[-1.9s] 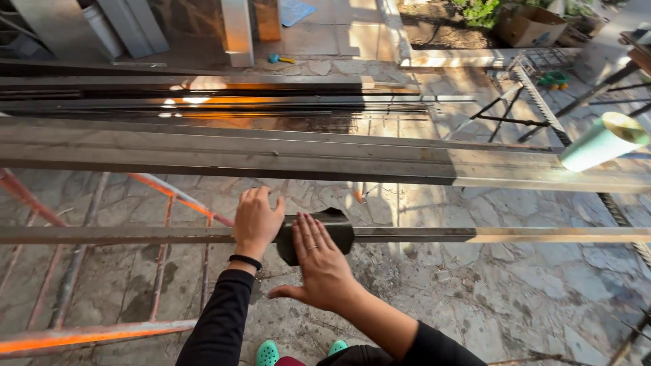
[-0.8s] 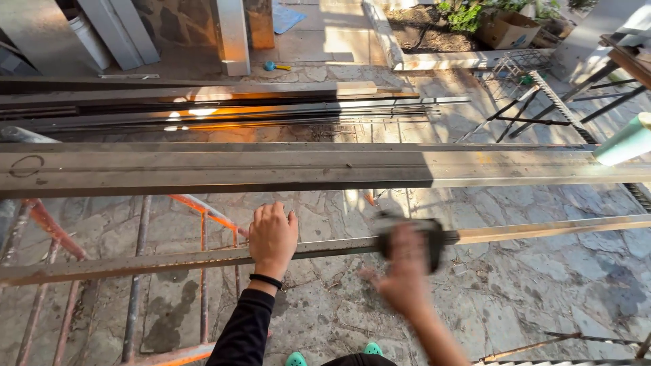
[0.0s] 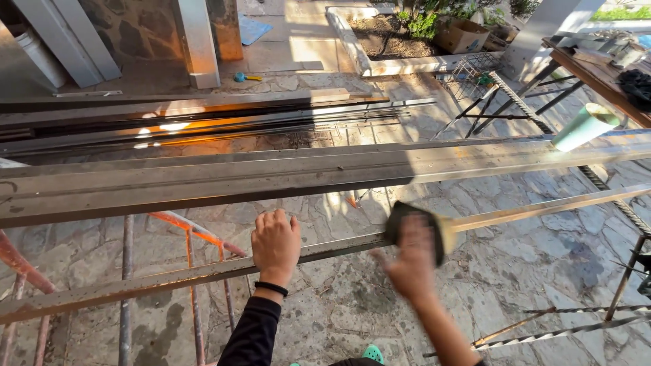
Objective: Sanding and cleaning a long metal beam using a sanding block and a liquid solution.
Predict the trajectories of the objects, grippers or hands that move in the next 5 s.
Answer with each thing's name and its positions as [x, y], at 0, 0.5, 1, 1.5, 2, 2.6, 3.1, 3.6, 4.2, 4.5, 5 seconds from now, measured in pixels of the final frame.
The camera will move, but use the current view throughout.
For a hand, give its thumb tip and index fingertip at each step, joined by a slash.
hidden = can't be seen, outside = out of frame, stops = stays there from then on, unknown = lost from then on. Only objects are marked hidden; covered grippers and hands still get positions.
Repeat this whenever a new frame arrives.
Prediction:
black sandpaper sheet: [419, 233] [364, 249] [370, 245] [415, 231] [456, 223] [514, 210] [481, 223] [541, 208] [517, 214] [582, 201] [522, 211]
left hand: [294, 219]/[284, 220] [296, 218]/[283, 217] [295, 218]/[278, 213] [292, 216]/[274, 212] [285, 218]/[265, 216] [259, 225]/[239, 221] [250, 207]/[234, 213] [252, 206]/[236, 213] [252, 221]/[233, 225] [261, 224]/[243, 229] [285, 223]/[265, 224]
right hand: [364, 258]/[399, 219] [331, 289]/[361, 234] [350, 281]/[374, 230] [381, 267]/[405, 218] [423, 253]/[451, 211] [482, 232]/[503, 200] [473, 254]/[478, 209] [524, 228]/[534, 199] [498, 235]/[515, 200] [540, 209]/[567, 189] [480, 235]/[510, 204]

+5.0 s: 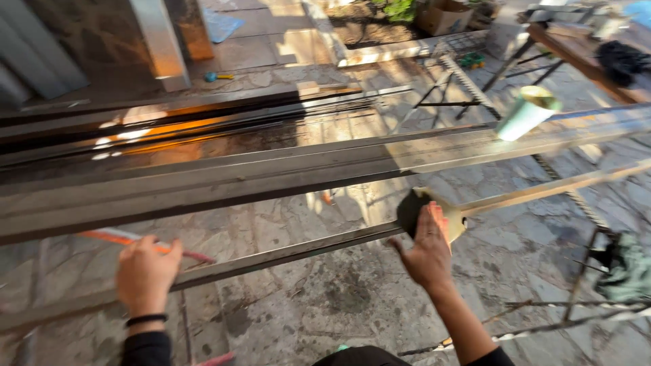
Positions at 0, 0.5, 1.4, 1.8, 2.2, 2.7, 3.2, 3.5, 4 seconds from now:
black sandpaper sheet: [430, 216] [330, 238] [313, 249] [294, 252] [281, 253] [211, 274] [229, 267] [310, 245] [272, 263]
left hand: [178, 242]/[159, 243] [184, 242]/[170, 247] [119, 250]/[108, 252] stops
right hand: [384, 244]/[420, 208] [282, 276]/[314, 228] [259, 277]/[299, 234] [238, 283]/[285, 237] [225, 288]/[272, 240] [179, 316]/[218, 255] [196, 309]/[235, 250] [265, 272]/[306, 231] [246, 300]/[282, 244]

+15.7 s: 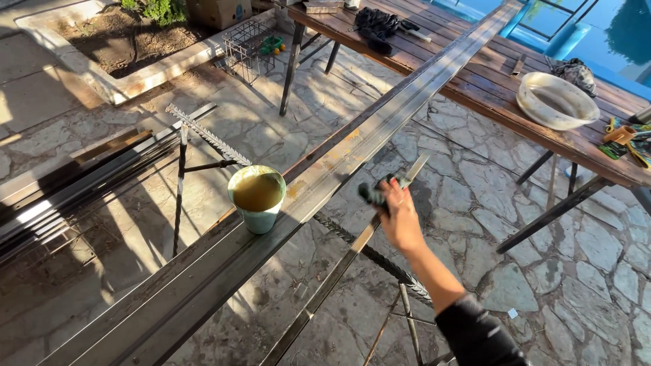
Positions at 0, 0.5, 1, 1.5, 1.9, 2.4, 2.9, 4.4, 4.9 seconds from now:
black sandpaper sheet: hidden hidden outside outside outside outside outside [254, 176] [259, 178]
dark green rag: [380, 192] [394, 220] [358, 224] outside outside [447, 295] outside stops
right hand: [375, 207]/[381, 189] [414, 196]/[415, 207] [356, 243]/[362, 218] outside outside [427, 299]/[445, 290] [368, 323]/[355, 279] [255, 190]/[259, 167] [257, 196]/[262, 186]

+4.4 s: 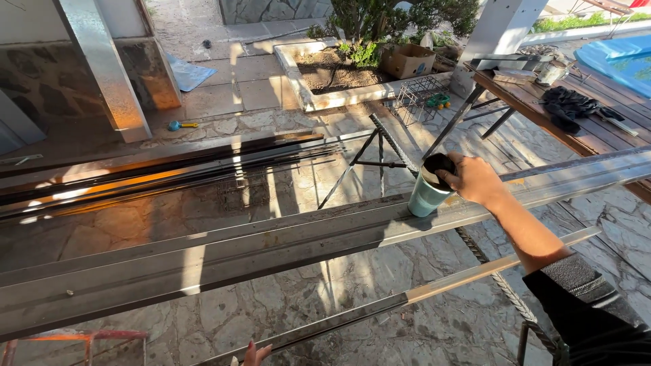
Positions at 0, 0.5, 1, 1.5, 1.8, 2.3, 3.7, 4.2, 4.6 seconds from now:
black sandpaper sheet: [438, 168] [433, 175] [440, 177] [442, 168] [458, 140] [465, 151] [364, 329] [394, 305] [344, 318]
right hand: [437, 176]/[444, 164] [428, 187]/[430, 184] [442, 177]/[436, 176] [457, 167]/[446, 164] [482, 137]/[471, 128] [492, 146]/[483, 141] [331, 339]/[364, 293] [363, 301]/[382, 274] [307, 332]/[339, 288]

